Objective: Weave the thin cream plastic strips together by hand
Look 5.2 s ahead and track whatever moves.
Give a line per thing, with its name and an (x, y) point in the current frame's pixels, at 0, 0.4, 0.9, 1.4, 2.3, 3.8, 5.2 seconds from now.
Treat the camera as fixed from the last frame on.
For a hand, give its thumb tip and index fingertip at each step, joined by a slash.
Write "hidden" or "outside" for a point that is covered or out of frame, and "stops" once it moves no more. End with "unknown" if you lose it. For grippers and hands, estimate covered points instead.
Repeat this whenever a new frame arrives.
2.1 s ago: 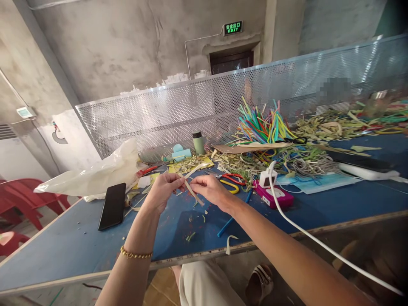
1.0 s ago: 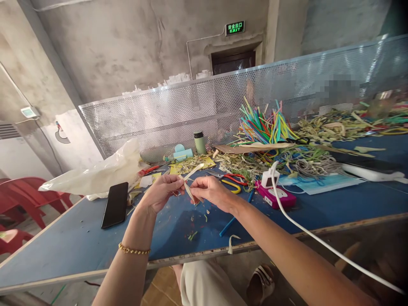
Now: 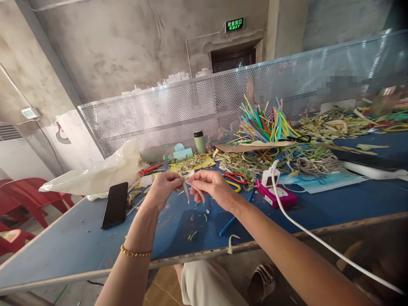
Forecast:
thin cream plastic strips: (186, 183) (188, 182) (190, 190) (190, 188) (182, 189) (189, 191) (191, 191)
left hand: (187, 181)/(184, 187) (186, 186)/(186, 191) (189, 196)/(189, 201) (193, 193)/(187, 200) (182, 193)/(181, 197) (191, 193)/(189, 198) (194, 193)/(193, 198)

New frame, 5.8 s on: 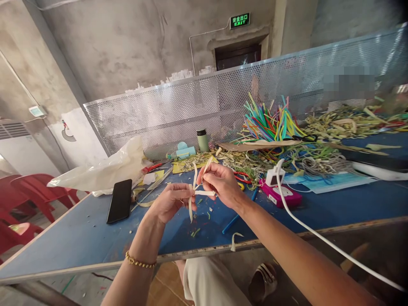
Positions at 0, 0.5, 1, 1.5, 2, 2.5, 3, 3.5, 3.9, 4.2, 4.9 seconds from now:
left hand: (196, 193)/(194, 199) (195, 194)/(192, 199) (195, 193)/(192, 198) (194, 192)/(190, 198) (193, 194)/(189, 203) (193, 195)/(189, 204) (194, 196)/(187, 202) (193, 194)/(187, 200) (194, 194)/(188, 201) (196, 197)/(188, 202) (195, 202)/(191, 206)
right hand: (203, 177)/(204, 178) (203, 176)/(202, 179) (202, 174)/(201, 178) (199, 178)/(201, 188) (195, 187)/(199, 191) (198, 191)/(201, 194) (197, 182)/(198, 187) (198, 189)/(199, 192) (197, 191)/(198, 193) (192, 189)/(194, 192) (189, 195)/(189, 195)

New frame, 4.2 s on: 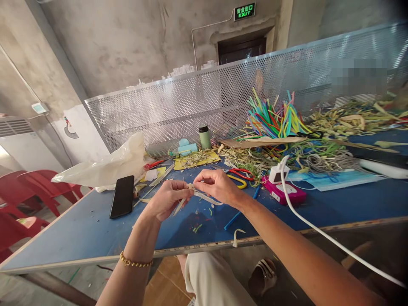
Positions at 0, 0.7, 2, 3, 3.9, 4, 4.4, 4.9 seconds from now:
left hand: (198, 193)/(190, 198) (197, 198)/(193, 202) (196, 188)/(193, 195) (196, 188)/(195, 194) (196, 187)/(195, 190) (195, 187)/(195, 190) (191, 181)/(196, 187) (191, 183)/(194, 187)
right hand: (195, 185)/(196, 189) (192, 191)/(191, 191) (200, 171)/(206, 182) (196, 184)/(195, 185) (194, 184)/(191, 186) (195, 183)/(191, 186) stops

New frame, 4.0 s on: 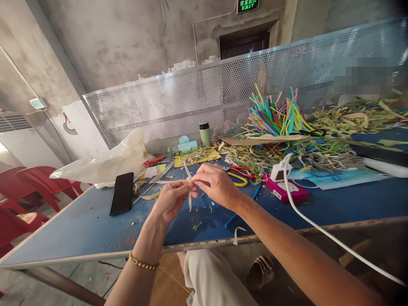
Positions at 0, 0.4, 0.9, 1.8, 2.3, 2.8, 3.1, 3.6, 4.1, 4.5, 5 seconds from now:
thin cream plastic strips: (190, 182) (192, 182) (191, 181) (192, 181) (193, 179) (192, 179) (192, 176) (190, 175) (198, 181) (200, 184) (193, 182)
left hand: (196, 185)/(195, 188) (191, 179)/(196, 184) (192, 180)/(195, 184) (196, 182)/(198, 186) (191, 177)/(196, 183) (194, 178)/(196, 182) (196, 175)/(197, 181) (194, 173)/(191, 179) (200, 180)/(198, 189) (203, 182)/(203, 189) (195, 180)/(196, 191)
right hand: (195, 181)/(192, 183) (196, 179)/(192, 182) (196, 178)/(193, 182) (197, 178)/(192, 181) (198, 178)/(193, 181) (200, 171)/(199, 175) (195, 178)/(202, 186) (201, 183)/(203, 188) (199, 173)/(204, 181) (199, 171)/(202, 176) (193, 177)/(198, 193)

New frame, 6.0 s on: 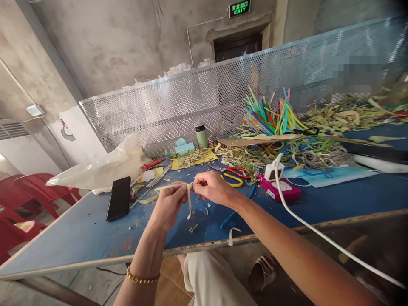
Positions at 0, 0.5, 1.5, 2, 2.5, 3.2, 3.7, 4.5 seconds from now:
left hand: (190, 184)/(189, 195) (193, 186)/(191, 193) (188, 183)/(186, 187) (200, 197)/(197, 202) (199, 190)/(197, 196) (198, 190)/(196, 196) (195, 184)/(196, 192) (189, 186)/(192, 189)
right hand: (195, 188)/(198, 193) (197, 187)/(200, 191) (194, 192)/(196, 195) (190, 189)/(192, 192) (190, 182)/(192, 186) (192, 173)/(194, 180) (190, 181)/(193, 183) (187, 180)/(193, 191)

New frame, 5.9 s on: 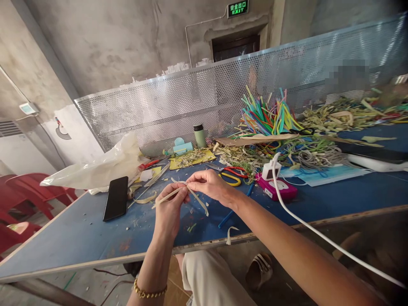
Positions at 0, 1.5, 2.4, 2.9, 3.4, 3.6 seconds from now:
left hand: (188, 187)/(186, 189) (189, 191)/(185, 193) (188, 191)/(186, 196) (181, 184)/(179, 189) (182, 184)/(180, 194) (183, 185)/(179, 196)

